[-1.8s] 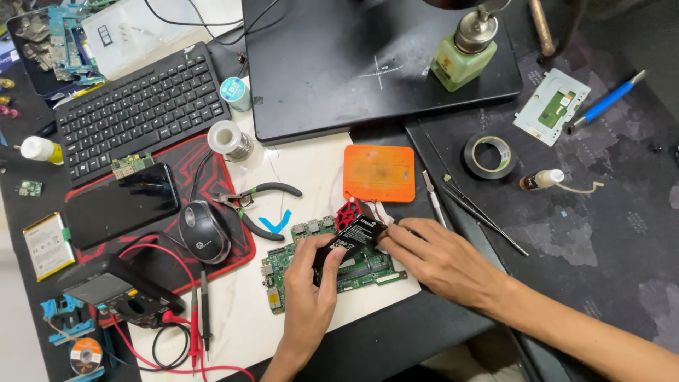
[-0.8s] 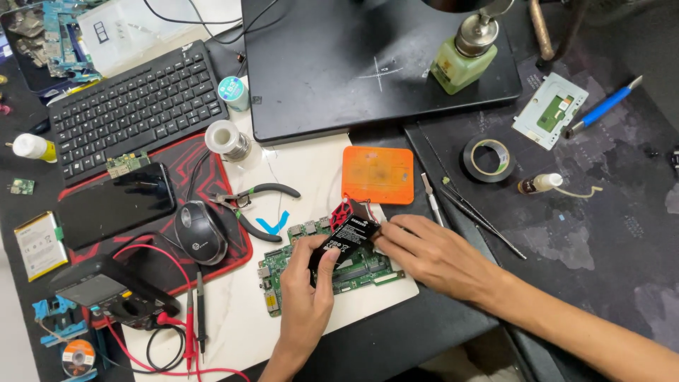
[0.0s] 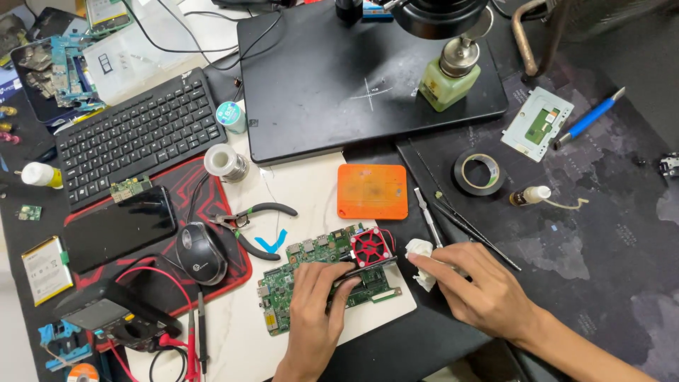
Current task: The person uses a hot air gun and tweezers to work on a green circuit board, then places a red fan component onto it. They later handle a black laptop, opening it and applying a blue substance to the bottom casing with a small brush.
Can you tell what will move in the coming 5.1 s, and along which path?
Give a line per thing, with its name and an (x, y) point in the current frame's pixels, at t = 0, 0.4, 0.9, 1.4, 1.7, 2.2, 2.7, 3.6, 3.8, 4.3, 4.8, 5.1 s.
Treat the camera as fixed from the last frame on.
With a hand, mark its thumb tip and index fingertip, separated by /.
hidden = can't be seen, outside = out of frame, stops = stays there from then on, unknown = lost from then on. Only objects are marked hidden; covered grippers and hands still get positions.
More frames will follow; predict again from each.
black tester card with red fan: (368, 255) (386, 251) (372, 252) (372, 250) (371, 253) (369, 253) (369, 254) (364, 262) (365, 259) stops
crumpled white tissue: (421, 261) (425, 257) (425, 258) (419, 255) (416, 258) (376, 169) (368, 160) (379, 162) stops
left hand: (353, 282)/(348, 267) (351, 281)/(341, 270) (331, 278)/(328, 272) (338, 282)/(330, 275) (342, 283)/(335, 268) (341, 286)/(338, 272) (341, 285)/(338, 272) (354, 283)/(335, 243) (360, 283)/(340, 244) stops
right hand: (443, 279)/(418, 255) (443, 274)/(421, 251) (441, 270)/(421, 250) (437, 268)/(417, 248) (435, 269)/(415, 249) (392, 176)/(381, 162) (388, 191)/(368, 167) (376, 285)/(361, 239) (372, 286)/(361, 231) (376, 278)/(371, 217) (372, 282)/(366, 223) (372, 282)/(366, 223)

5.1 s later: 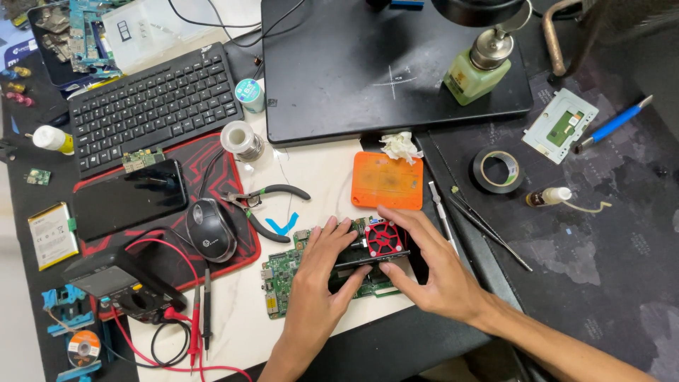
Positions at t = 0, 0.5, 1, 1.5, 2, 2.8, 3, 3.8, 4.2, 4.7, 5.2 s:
right hand: (384, 270)/(381, 210) (384, 269)/(380, 211) (384, 269)/(380, 211) (383, 269)/(378, 211) (384, 268)/(377, 216) (384, 268)/(376, 221) stops

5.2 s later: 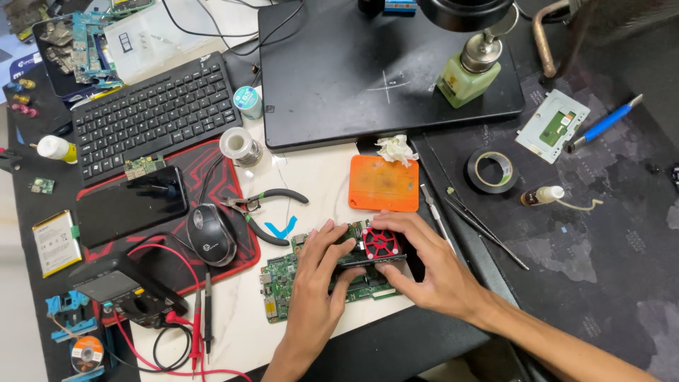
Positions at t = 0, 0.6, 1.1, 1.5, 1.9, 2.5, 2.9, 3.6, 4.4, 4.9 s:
black tester card with red fan: (378, 248) (378, 248) (378, 247) (378, 247) (377, 247) (377, 248) (376, 251) (382, 271) (390, 271) (390, 267)
left hand: (358, 271)/(352, 243) (358, 269)/(353, 246) (359, 269)/(353, 246) (359, 269)/(352, 247) (358, 269)/(351, 247) (360, 271)/(350, 243) (359, 273)/(349, 245) (368, 302)/(365, 269) (389, 288)/(371, 257) (407, 303)/(411, 229)
right hand: (382, 269)/(374, 225) (383, 270)/(374, 225) (382, 269)/(375, 226) (382, 270)/(375, 226) (382, 269)/(374, 225) (384, 272)/(375, 227) (386, 275)/(376, 228) (415, 293)/(402, 261) (419, 286)/(417, 272) (421, 282)/(407, 268)

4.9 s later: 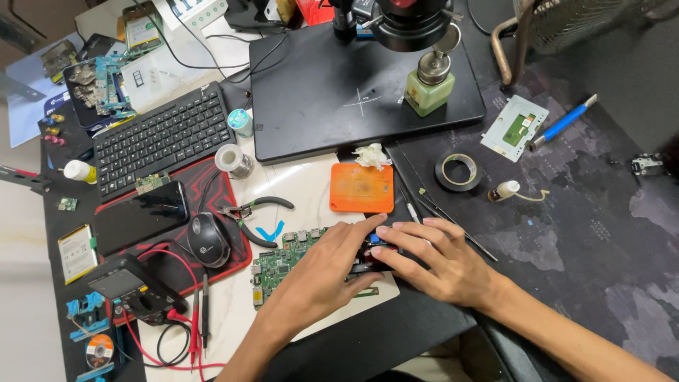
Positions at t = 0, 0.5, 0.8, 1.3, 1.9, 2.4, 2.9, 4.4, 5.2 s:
black tester card with red fan: (369, 255) (331, 130) (331, 97) (333, 101) (340, 107) stops
green laptop motherboard: (312, 267) (312, 267) (312, 267) (312, 267) (312, 267) (343, 254) (359, 261) (637, 137) (626, 115)
left hand: (380, 283)/(381, 215) (336, 157)/(328, 107) (332, 117)/(321, 62) (335, 120)/(318, 63) (329, 261)/(311, 199) (337, 282)/(327, 217) (367, 273)/(354, 222) (634, 304)/(649, 259) (630, 298)/(653, 272)
right hand: (394, 265)/(377, 249) (376, 262)/(371, 227) (360, 316)/(350, 240) (359, 309)/(349, 238) (352, 305)/(345, 238) (412, 316)/(413, 268) (458, 325)/(461, 293) (677, 144)/(658, 150) (652, 196)/(638, 182)

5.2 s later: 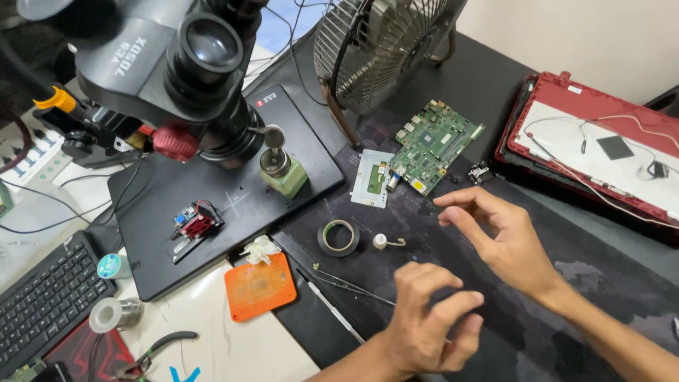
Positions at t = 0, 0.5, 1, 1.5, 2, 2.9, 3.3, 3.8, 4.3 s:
small bottle with white cap: (380, 242) (380, 242) (373, 243) (374, 244) (374, 243) (335, 158) (343, 152) stops
black tweezers: (353, 289) (353, 289) (353, 289) (353, 289) (353, 289) (353, 289) (353, 289) (352, 267) (344, 232)
left hand: (471, 312)/(469, 291) (371, 254)/(353, 231) (375, 253)/(365, 237) (373, 253)/(363, 236) (372, 254)/(363, 238) (363, 255)/(335, 229) (310, 248)/(305, 228) (253, 234)/(259, 212) (251, 223)/(263, 207)
right hand: (451, 214)/(441, 203) (395, 249)/(393, 229) (383, 232)/(379, 224) (382, 241)/(378, 232) (378, 241)/(376, 231) (319, 166)/(321, 153) (335, 209)/(339, 189) (375, 288)/(370, 279) (336, 277)/(342, 229)

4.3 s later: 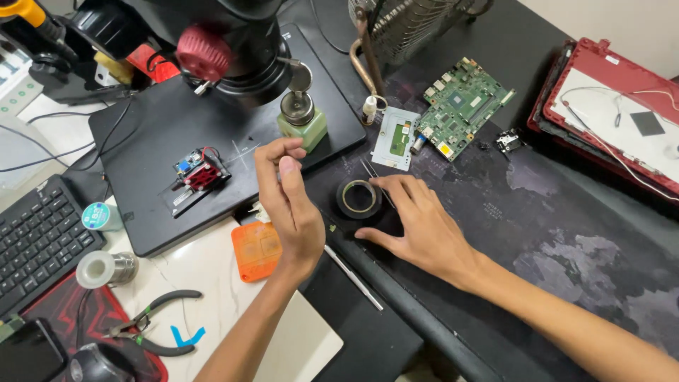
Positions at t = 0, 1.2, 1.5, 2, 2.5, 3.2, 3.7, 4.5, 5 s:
black tweezers: (378, 185) (448, 205) (472, 212) hidden hidden hidden hidden hidden hidden
left hand: (286, 161)/(298, 146) (442, 169)/(456, 167) outside outside outside outside outside outside outside
right hand: (363, 231)/(375, 182) (449, 265)/(456, 258) outside outside outside outside outside unknown

